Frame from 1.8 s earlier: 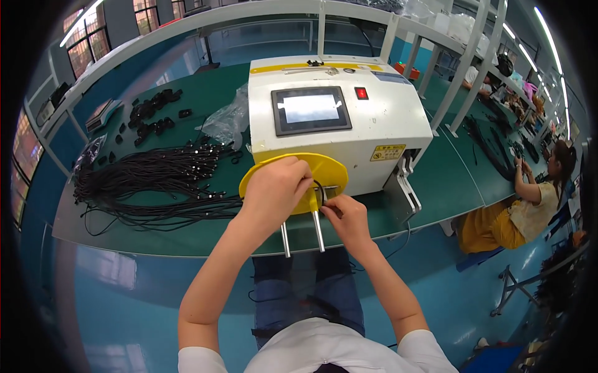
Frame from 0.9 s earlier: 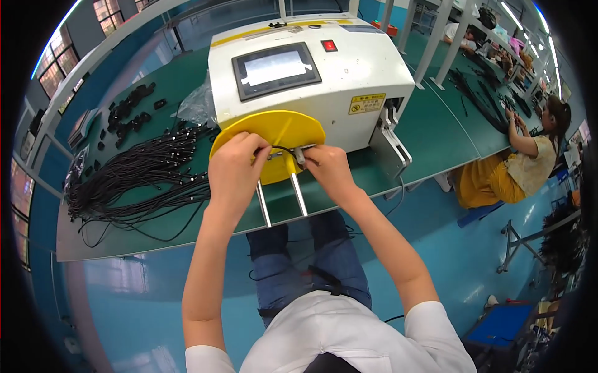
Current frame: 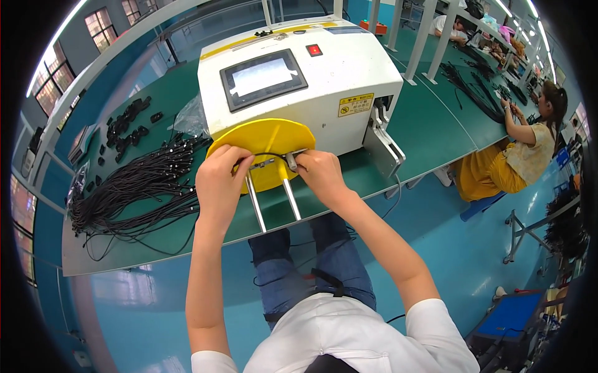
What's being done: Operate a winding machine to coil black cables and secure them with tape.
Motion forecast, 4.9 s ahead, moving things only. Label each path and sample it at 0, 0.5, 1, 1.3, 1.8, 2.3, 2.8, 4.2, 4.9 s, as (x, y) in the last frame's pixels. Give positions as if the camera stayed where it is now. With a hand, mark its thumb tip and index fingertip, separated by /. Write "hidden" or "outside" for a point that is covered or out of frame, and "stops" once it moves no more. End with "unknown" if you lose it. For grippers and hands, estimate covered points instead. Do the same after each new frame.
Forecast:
black cable: (264, 154) (228, 205) (225, 204) (226, 209) (209, 197) (204, 203) (202, 205) (223, 210) (211, 221)
left hand: (249, 160)/(246, 158) (214, 219)/(216, 214) (217, 218)/(218, 215) (216, 220)/(217, 218) (196, 211)/(199, 218) (191, 214)/(197, 213) (194, 215)/(201, 219) (214, 219)/(213, 214) (202, 235)/(203, 230)
right hand: (297, 166)/(299, 164) (298, 167)/(301, 166) (316, 165)/(314, 161) (332, 180)/(328, 174) (373, 211)/(369, 210) (376, 249)/(373, 247) (376, 253)/(373, 251) (332, 262)/(329, 261) (328, 264)/(325, 262)

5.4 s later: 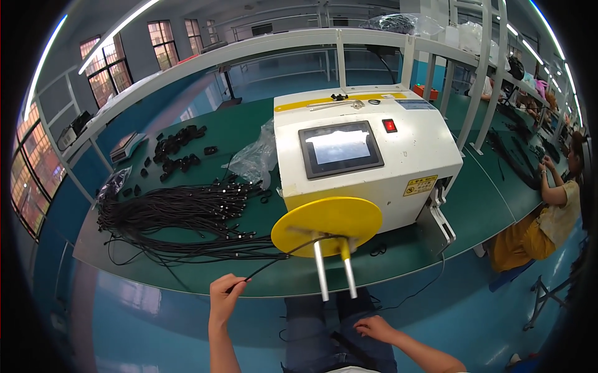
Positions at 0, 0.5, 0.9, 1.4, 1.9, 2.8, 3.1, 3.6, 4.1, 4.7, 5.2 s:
black cable: (257, 271) (320, 272) (335, 269) (337, 273) (335, 275) (338, 273) (351, 269) (346, 264) stops
left hand: (247, 284)/(249, 279) (274, 288)/(277, 278) (304, 292)/(310, 281) (327, 292)/(337, 281) (321, 295)/(317, 291) (315, 305)/(283, 261) (347, 285)/(339, 245) (332, 268)/(333, 243) (332, 272)/(331, 244) (330, 277)/(333, 239) (334, 265)/(335, 255)
right hand: (357, 329)/(354, 326) (359, 330)/(357, 327) (358, 329)/(355, 327) (359, 329)/(356, 326) (359, 289)/(354, 283) (352, 287)/(353, 283) (349, 286)/(351, 281) (368, 251)/(364, 245) (342, 245)/(343, 240) (335, 250)/(337, 247) (342, 267)/(338, 259)

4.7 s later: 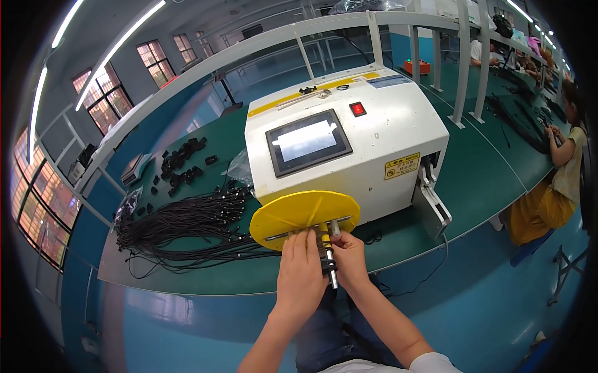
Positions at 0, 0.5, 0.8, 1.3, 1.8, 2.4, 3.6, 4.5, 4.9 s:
black cable: (326, 256) (328, 255) (330, 266) (329, 316) (335, 326) (335, 316) (338, 309) (338, 319) (346, 312)
left hand: (316, 269)/(311, 232) (317, 258)/(317, 247) (317, 275)/(317, 263) (344, 321)/(346, 315) (336, 323)/(356, 320) (351, 322)/(343, 316) (343, 317)/(332, 310) (346, 323)/(337, 307) (341, 329)/(321, 290)
right hand: (323, 242)/(325, 239) (331, 259)/(326, 251) (336, 274)/(331, 267) (350, 303)/(343, 295) (345, 311)/(343, 305) (346, 314)/(343, 308) (336, 315)/(330, 301) (347, 317)/(347, 313) (357, 308)/(358, 306)

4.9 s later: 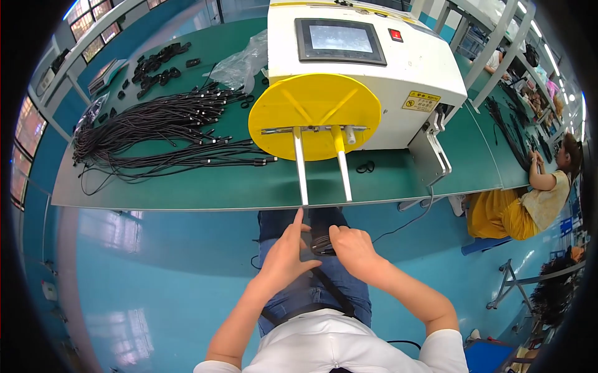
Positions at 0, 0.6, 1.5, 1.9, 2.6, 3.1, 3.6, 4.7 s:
black cable: (324, 245) (328, 244) (308, 230) (325, 220) (356, 167) (360, 171) (361, 173) (350, 186)
small black band: (362, 169) (362, 169) (362, 169) (370, 165) (376, 171) (373, 180) (374, 180) (368, 187)
left hand: (319, 264)/(301, 214) (325, 258)/(322, 227) (323, 241)/(321, 226) (343, 227)/(342, 228) (368, 173)/(365, 170) (372, 180)/(366, 179) (373, 181)/(367, 181) (355, 193)/(346, 188)
right hand: (337, 243)/(338, 239) (342, 244)/(339, 237) (356, 199)/(354, 189) (366, 166)/(366, 161) (380, 168)/(376, 168) (374, 182)/(371, 179) (377, 182)/(376, 180) (379, 189)/(374, 192)

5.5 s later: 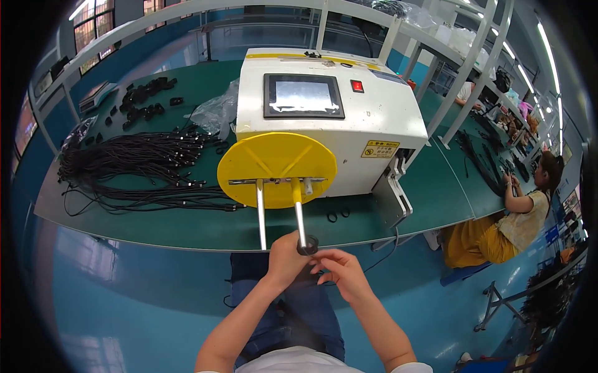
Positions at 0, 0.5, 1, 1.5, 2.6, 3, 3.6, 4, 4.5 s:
black cable: (307, 246) (317, 258) (317, 265) (322, 258) (321, 253) (317, 268) (292, 269) (277, 272) (226, 245)
small black band: (312, 255) (321, 258) (325, 257) (330, 256) hidden hidden hidden hidden hidden
left hand: (314, 251)/(303, 246) (321, 259)/(310, 253) (311, 269)/(307, 257) (308, 272)/(313, 248) (313, 267)/(315, 254) (314, 271)/(311, 237) (291, 265)/(290, 241) (278, 280)/(284, 257) (217, 243)/(226, 231)
right hand: (321, 263)/(314, 251) (327, 260)/(323, 251) (322, 261)/(324, 260) (340, 254)/(341, 250) (326, 255)/(318, 248) (321, 259)/(310, 259) (284, 285)/(290, 254) (277, 291)/(280, 256) (289, 278)/(284, 251)

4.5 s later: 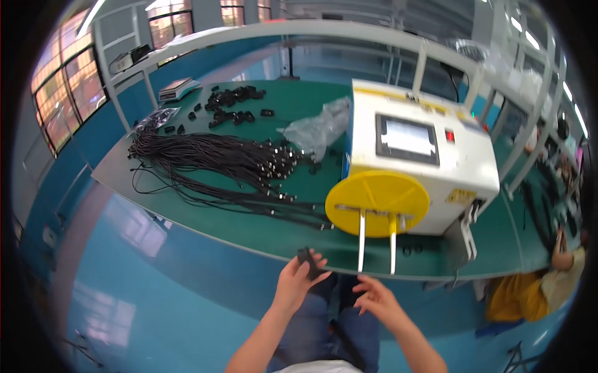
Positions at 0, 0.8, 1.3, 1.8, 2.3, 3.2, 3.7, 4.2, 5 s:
black cable: (309, 262) (278, 121) (285, 160) (301, 248) (294, 233) (289, 239) (303, 254) (298, 259) (298, 251)
left hand: (302, 259)/(311, 249) (264, 115)/(285, 112) (273, 150)/(293, 153) (296, 250)/(297, 255) (298, 243)/(305, 238) (278, 243)/(294, 248) (293, 264)/(298, 254) (287, 265)/(287, 246) (284, 253)/(287, 238)
right hand: (358, 301)/(359, 277) (366, 282)/(360, 280) (361, 284)/(357, 279) (303, 269)/(305, 258) (313, 244)/(310, 243) (314, 246)/(313, 231) (306, 253)/(302, 237) (311, 256)/(301, 244) (317, 249)/(308, 238)

